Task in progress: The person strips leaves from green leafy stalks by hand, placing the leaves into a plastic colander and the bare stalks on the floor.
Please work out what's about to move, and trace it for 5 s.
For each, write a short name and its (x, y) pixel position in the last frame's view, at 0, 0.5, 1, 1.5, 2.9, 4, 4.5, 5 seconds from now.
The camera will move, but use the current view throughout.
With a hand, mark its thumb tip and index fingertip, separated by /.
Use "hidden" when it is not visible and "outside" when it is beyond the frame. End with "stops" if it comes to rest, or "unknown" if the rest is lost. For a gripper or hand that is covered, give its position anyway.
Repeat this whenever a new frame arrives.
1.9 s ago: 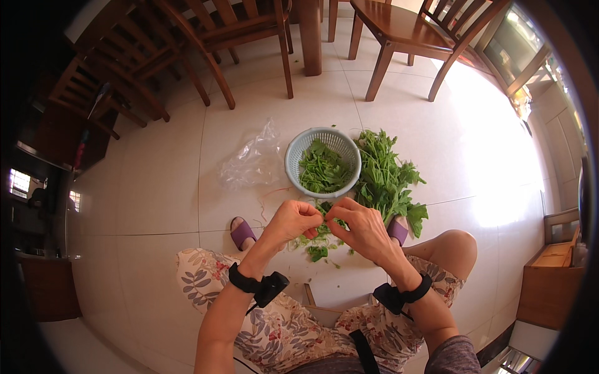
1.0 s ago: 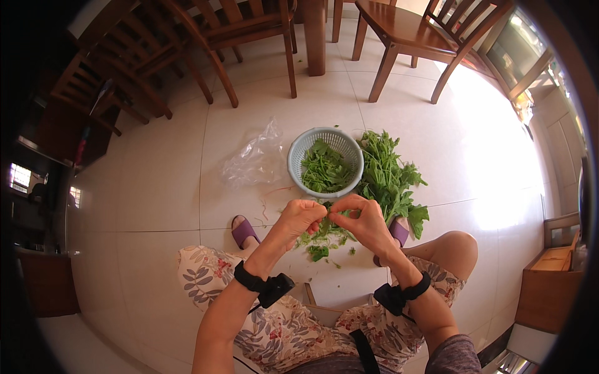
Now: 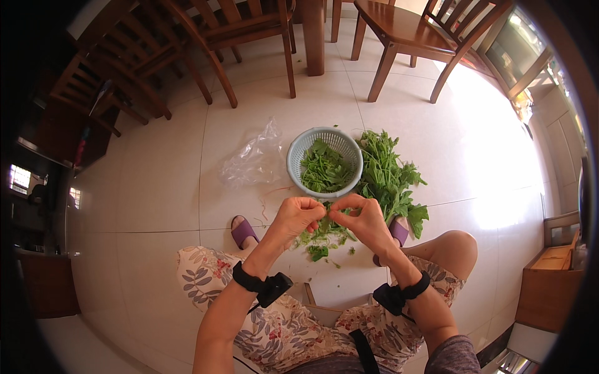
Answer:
left hand: (324, 211)/(324, 213) (308, 206)/(307, 204) (323, 215)/(321, 217) (322, 217)/(320, 220) (309, 207)/(311, 209) (322, 217)/(322, 218) (320, 209)/(319, 210) (325, 217)/(323, 214)
right hand: (335, 215)/(335, 213) (340, 207)/(337, 209) (336, 224)/(334, 220) (335, 225)/(335, 219) (342, 207)/(343, 202) (332, 223)/(332, 217) (335, 215)/(337, 211) (336, 222)/(336, 218)

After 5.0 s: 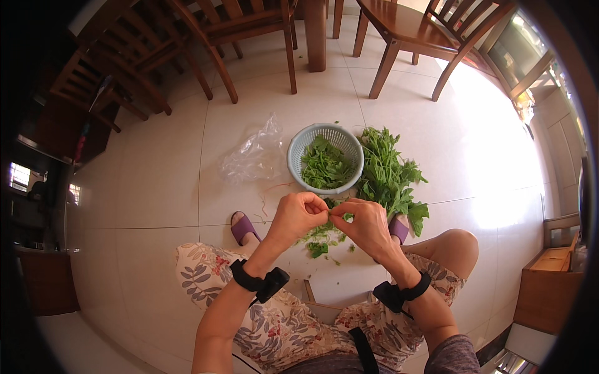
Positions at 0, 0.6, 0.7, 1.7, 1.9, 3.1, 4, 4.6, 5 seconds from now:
left hand: (326, 213)/(324, 211) (322, 207)/(321, 208) (320, 205)/(320, 206) (326, 210)/(323, 208) (324, 211)/(319, 210) (329, 213)/(322, 216) (325, 211)/(321, 210) (323, 207)/(318, 208) (318, 203)/(315, 204)
right hand: (338, 219)/(337, 214) (337, 211)/(339, 208) (338, 205)/(339, 203) (338, 202)/(332, 204) (334, 207)/(333, 208) (341, 202)/(337, 205) (334, 212)/(334, 208) (333, 207)/(330, 209) (341, 199)/(335, 204)

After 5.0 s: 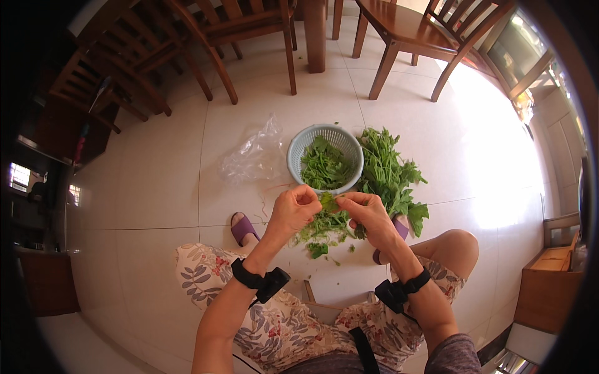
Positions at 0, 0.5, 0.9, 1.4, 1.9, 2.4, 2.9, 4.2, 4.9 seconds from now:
leafy green stalk: (359, 230) (362, 228) (364, 226) (365, 223) (350, 219) (334, 215) (331, 223) (341, 200) (326, 200)
left hand: (318, 204)/(315, 205) (326, 204)/(322, 205) (315, 212)/(312, 210) (325, 217)/(324, 218) (314, 223)/(310, 218) (323, 199)/(321, 196) (335, 206)/(336, 207) (307, 208)/(308, 208) (322, 206)/(322, 204)
right hand: (341, 199)/(335, 204) (336, 201)/(333, 204) (345, 193)/(340, 198) (349, 187)/(343, 192) (349, 171)/(335, 168) (342, 189)/(323, 185) (338, 195)/(319, 190) (346, 192)/(336, 192) (333, 204)/(332, 204)

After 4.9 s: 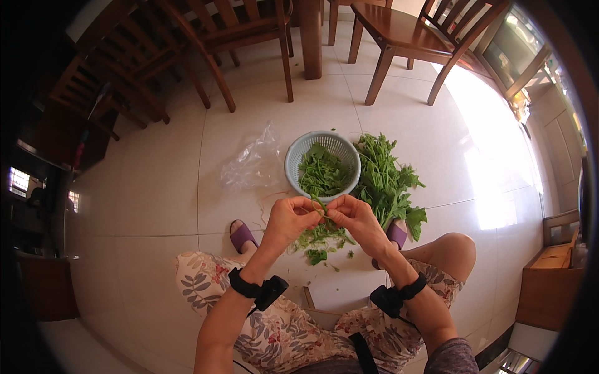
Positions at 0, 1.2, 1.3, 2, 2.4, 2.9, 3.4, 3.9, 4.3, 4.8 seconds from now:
leafy green stalk: (323, 208) (319, 208) (319, 208) (328, 204) (335, 207) (325, 206) (324, 212) (327, 213) (326, 214) (325, 218)
left hand: (319, 214)/(319, 211) (320, 214)/(315, 213) (320, 214)/(316, 213) (309, 203)/(311, 203) (292, 193)/(293, 194) (314, 200)/(311, 192) (310, 199)/(308, 196) (310, 205)/(314, 203) (320, 212)/(320, 212) (322, 220)/(318, 221)
right hand: (330, 211)/(329, 212) (330, 217)/(329, 213) (331, 216)/(330, 213) (338, 204)/(334, 209) (340, 201)/(336, 207) (335, 209)/(332, 211) (332, 213)/(329, 216) (335, 207)/(327, 210) (333, 210)/(326, 214) (330, 219)/(328, 223)

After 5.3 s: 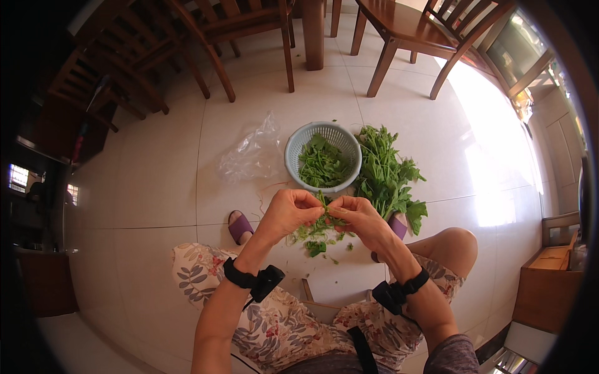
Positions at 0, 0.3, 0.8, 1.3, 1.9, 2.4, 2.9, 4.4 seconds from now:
left hand: (321, 210)/(320, 210) (321, 215)/(319, 213) (323, 211)/(320, 211) (316, 204)/(310, 204) (306, 194)/(303, 193) (300, 188)/(299, 187) (294, 185)/(296, 186) (313, 195)/(311, 191)

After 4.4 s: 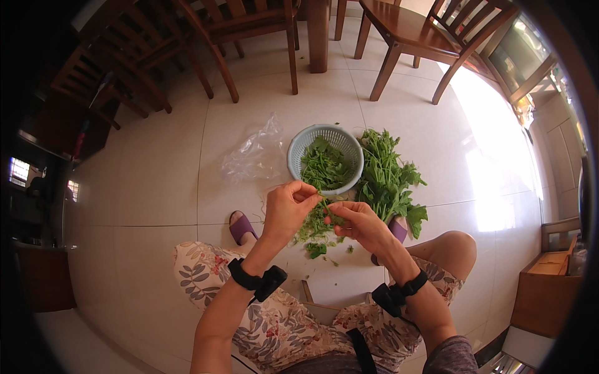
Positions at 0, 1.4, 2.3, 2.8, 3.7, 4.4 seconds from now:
left hand: (316, 197)/(314, 193) (270, 161)/(270, 164) (320, 209)/(318, 207) (321, 212)/(317, 210) (315, 210)/(312, 210) (321, 208)/(319, 207)
right hand: (335, 205)/(327, 211) (335, 205)/(326, 210) (330, 212)/(329, 206) (328, 216)/(328, 208) (337, 204)/(333, 202) (332, 207)/(331, 206)

